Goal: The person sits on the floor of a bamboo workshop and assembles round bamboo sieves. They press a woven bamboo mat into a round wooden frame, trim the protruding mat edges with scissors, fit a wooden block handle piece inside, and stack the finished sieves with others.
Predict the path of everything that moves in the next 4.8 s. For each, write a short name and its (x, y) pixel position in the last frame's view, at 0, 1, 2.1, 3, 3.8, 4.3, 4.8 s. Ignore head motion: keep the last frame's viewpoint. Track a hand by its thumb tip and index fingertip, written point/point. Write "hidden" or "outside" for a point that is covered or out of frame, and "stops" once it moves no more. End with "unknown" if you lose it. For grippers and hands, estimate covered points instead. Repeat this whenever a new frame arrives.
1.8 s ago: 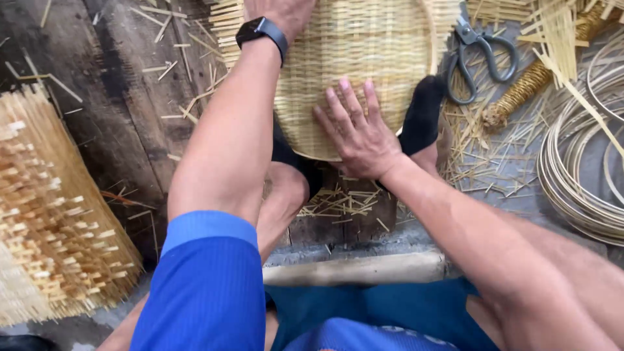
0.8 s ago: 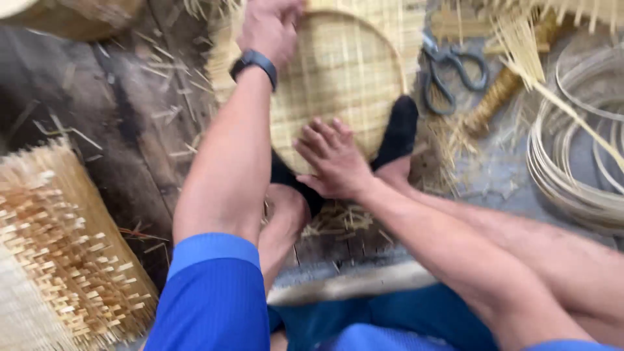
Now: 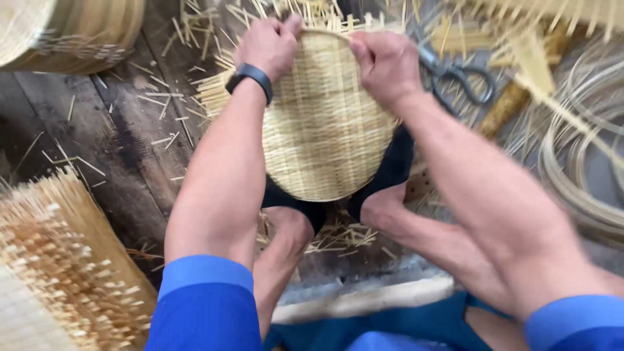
woven bamboo mat: (327, 115) (317, 118) (330, 128) (338, 110) (267, 70) (289, 64) (337, 51)
thin bamboo hoop: (330, 115) (317, 111) (331, 126) (340, 112) hidden hidden hidden
round dark wooden mold: hidden hidden hidden hidden (344, 111) (363, 122) (352, 134)
left hand: (299, 17)/(287, 45) (242, 71)/(240, 75) (242, 96)/(243, 101) (245, 102)/(265, 106) (326, 114)/(264, 111) (349, 145)/(304, 119) (361, 135)/(337, 93)
right hand: (354, 43)/(352, 37) (247, 45)/(271, 48) (271, 58)/(278, 34) (411, 95)/(422, 99) (392, 97)/(398, 63) (372, 131)/(361, 86) (462, 100)/(485, 73)

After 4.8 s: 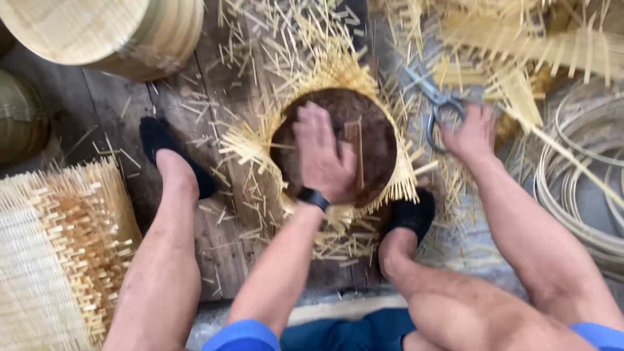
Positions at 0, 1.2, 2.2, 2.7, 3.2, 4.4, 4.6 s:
woven bamboo mat: (327, 78) (322, 76) (325, 82) (326, 80) (312, 81) (253, 140) (257, 145)
round dark wooden mold: (334, 148) (324, 144) (326, 151) (325, 148) stops
grey metal scissors: (437, 102) (430, 161) (394, 116) (392, 111) (392, 108) (394, 107) (396, 113)
woven bamboo offcut strip: hidden hidden hidden hidden (380, 98) (345, 61) (360, 71)
left hand: (345, 150)/(322, 112) (353, 156)/(339, 119) (353, 162)/(343, 123) (348, 169)/(347, 127) (341, 176)/(352, 136) (344, 120)/(276, 132) (354, 124)/(284, 127)
right hand: (445, 129)/(465, 106) (418, 174)/(439, 155) (401, 124)/(422, 112) (395, 121)/(418, 109) (396, 119)/(421, 106) (422, 107)/(428, 112) (404, 114)/(423, 106)

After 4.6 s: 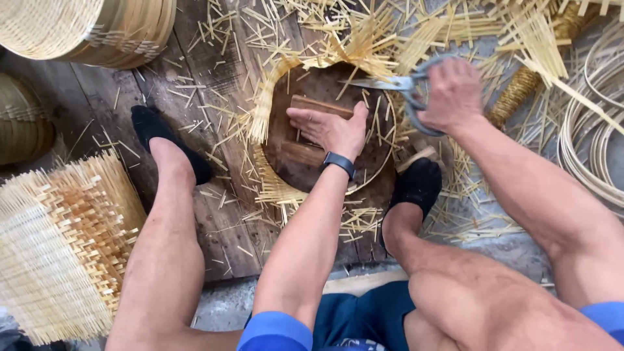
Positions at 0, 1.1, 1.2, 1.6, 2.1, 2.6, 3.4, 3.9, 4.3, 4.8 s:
woven bamboo mat: (261, 132) (253, 136) (252, 131) (255, 127) (261, 100) (285, 65) hidden hidden hidden hidden
grey metal scissors: (408, 86) (384, 82) (398, 82) (379, 73) (401, 88) (399, 87) (387, 88) (392, 85) (372, 73) (390, 93)
woven bamboo offcut strip: (363, 44) (396, 49) (408, 47) (390, 35) (407, 55) (418, 53) (418, 48) (434, 54) (437, 36) (417, 46)
left hand: (360, 102)/(287, 112) (368, 139)/(310, 97) (365, 146)/(316, 97) (363, 158)/(328, 100) (344, 162)/(341, 109) (334, 167)/(350, 125) (328, 171)/(352, 147) (343, 108)/(280, 125) (353, 119)/(287, 114) (356, 134)/(297, 106)
right hand: (413, 85)/(435, 75) (399, 83)/(418, 71) (422, 81)/(432, 80) (407, 78)/(417, 66) (413, 85)/(429, 72) (418, 85)/(437, 79) (400, 75)/(413, 68) (399, 76)/(412, 66) (395, 79)/(402, 64) (398, 77)/(413, 62)

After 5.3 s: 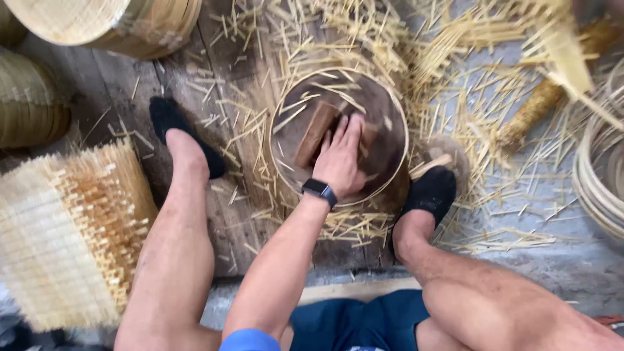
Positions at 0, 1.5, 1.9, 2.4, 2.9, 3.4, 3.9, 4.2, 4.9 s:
thin bamboo hoop: (338, 137) (332, 133) (343, 149) (342, 151) (340, 148) (340, 144) (347, 122) (344, 131) (337, 120)
round dark wooden mold: (338, 137) (334, 135) (343, 151) (342, 152) (340, 151) (340, 146) (346, 125) (345, 134) (338, 125)
grey metal scissors: hidden (459, 65) (476, 72) stops
left hand: (360, 171)/(356, 114) (324, 81)/(321, 80) (352, 78)/(337, 80) (318, 78)/(309, 81) (286, 113)/(277, 113) (278, 151)/(277, 159) (306, 166)/(316, 165) (310, 171)/(317, 170) (332, 168)/(324, 158)

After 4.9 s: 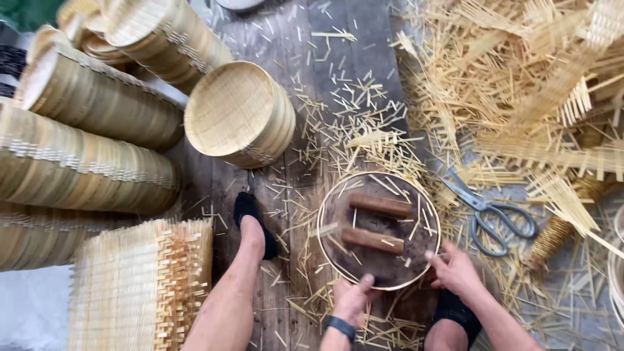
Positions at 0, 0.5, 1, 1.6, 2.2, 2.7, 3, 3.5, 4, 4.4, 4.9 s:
woven bamboo mat: hidden (350, 178) (409, 170) (425, 186) (322, 209) (324, 177) (375, 211) (382, 201) (294, 123) (229, 115) (229, 118)
thin bamboo hoop: (378, 231) (375, 187) (407, 175) (421, 191) (321, 209) (324, 176) (375, 211) (382, 201) (293, 124) (227, 115) (228, 118)
round dark wooden mold: (378, 231) (383, 193) (410, 186) (428, 202) (428, 242) (388, 206) stops
left hand: (369, 271)/(364, 262) (347, 238)/(339, 203) (381, 185)/(380, 177) (402, 202)/(388, 184) (279, 181)/(283, 175) (255, 170)/(269, 175) (307, 188)/(317, 192) (387, 279)/(391, 254) (280, 176)/(288, 166) (243, 146)/(251, 132) (247, 149)/(245, 134)
right hand: (426, 250)/(435, 236) (391, 207)/(414, 190) (378, 216)/(397, 215) (396, 239)/(409, 234) (441, 256)/(439, 248) (424, 258)/(423, 248) (442, 239)/(435, 234) (460, 238)/(451, 239) (431, 280)/(433, 280) stops

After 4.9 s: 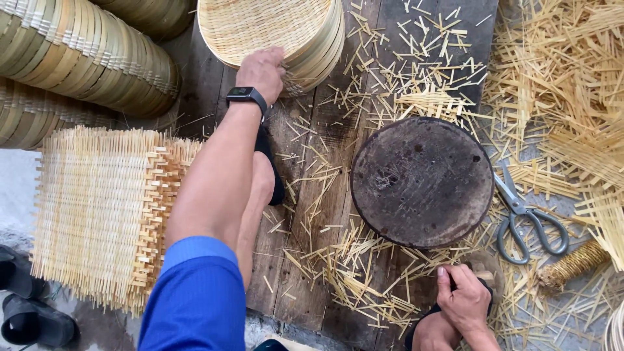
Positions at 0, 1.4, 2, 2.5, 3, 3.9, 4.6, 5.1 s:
woven bamboo mat: (102, 210) (123, 204) (107, 205) (112, 143) (440, 175) (418, 177) stops
thin bamboo hoop: hidden hidden hidden hidden hidden outside (561, 235) outside
left hand: (278, 69)/(280, 47) (185, 230)/(176, 216) (152, 223)/(136, 225) (133, 219)/(142, 191) (403, 216)/(397, 181) (356, 181)/(328, 158) (506, 259)/(525, 239) (444, 219)/(427, 264)
right hand: (441, 268)/(443, 267) (432, 250)/(425, 255) (428, 251)/(419, 255) (491, 244)/(473, 241) (503, 216)/(503, 205) outside (599, 309)/outside (441, 269)/(457, 264)

